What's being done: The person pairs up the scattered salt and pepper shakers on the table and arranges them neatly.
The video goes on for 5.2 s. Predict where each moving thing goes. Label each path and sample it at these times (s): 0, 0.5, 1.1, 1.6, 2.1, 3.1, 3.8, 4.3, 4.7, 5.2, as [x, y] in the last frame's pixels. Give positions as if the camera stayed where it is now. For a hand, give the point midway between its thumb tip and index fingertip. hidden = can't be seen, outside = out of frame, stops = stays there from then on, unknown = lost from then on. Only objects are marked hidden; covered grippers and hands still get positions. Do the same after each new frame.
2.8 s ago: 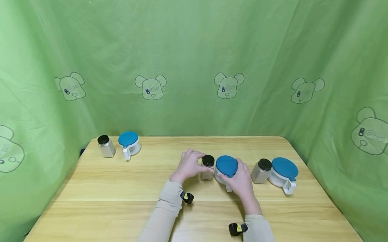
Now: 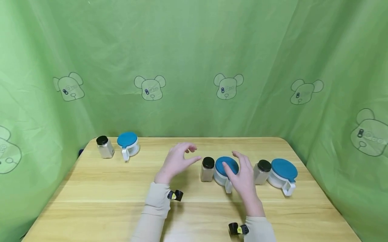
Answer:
left hand: [208, 152] [196, 153] [185, 157] [174, 159] [165, 156] [143, 148] [127, 147] [118, 147] [113, 147] [110, 143]
right hand: [237, 157] [228, 158] [212, 161] [199, 167] [191, 168] [170, 171] [157, 169] [151, 161] [149, 156] [148, 148]

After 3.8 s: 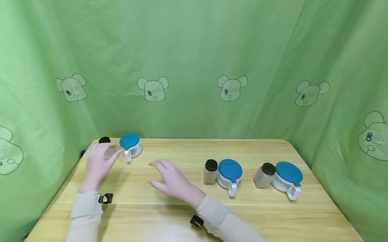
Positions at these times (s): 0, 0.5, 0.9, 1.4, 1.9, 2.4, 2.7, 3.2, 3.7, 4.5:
left hand: [130, 148] [121, 149] [115, 148] [113, 144] [114, 143] [116, 143] stops
right hand: [159, 171] [154, 163] [151, 158] [150, 150] [143, 151] [141, 151] [142, 150] [143, 151] [143, 150] [142, 142]

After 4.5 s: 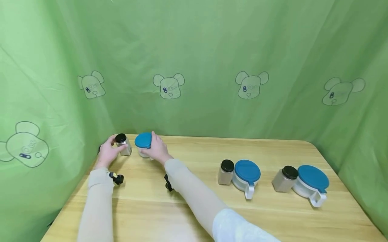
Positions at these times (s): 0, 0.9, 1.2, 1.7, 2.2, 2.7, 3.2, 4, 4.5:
glass shaker with black cap: [124, 145] [124, 145] [124, 146] [126, 147] [126, 146] [129, 146] [128, 149] [134, 151] [137, 151]
white seasoning pot with blue lid: [145, 145] [145, 144] [146, 144] [145, 145] [148, 145] [150, 145] [153, 148] [158, 151] [161, 152]
left hand: [133, 140] [134, 140] [135, 141] [136, 143] [136, 142] [138, 143] [139, 145] [144, 147] [148, 148]
right hand: [157, 140] [156, 140] [157, 141] [157, 140] [159, 141] [162, 141] [164, 144] [168, 147] [171, 148]

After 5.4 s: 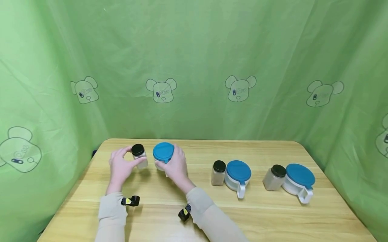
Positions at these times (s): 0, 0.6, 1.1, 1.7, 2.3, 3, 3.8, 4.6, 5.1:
glass shaker with black cap: [140, 156] [148, 157] [153, 159] [158, 161] [162, 164] [164, 166] stops
white seasoning pot with blue lid: [164, 155] [171, 158] [176, 161] [181, 164] [182, 166] [183, 169] stops
left hand: [150, 153] [159, 154] [164, 155] [168, 157] [172, 160] [174, 161] stops
right hand: [175, 152] [182, 154] [187, 157] [191, 160] [193, 163] [194, 165] stops

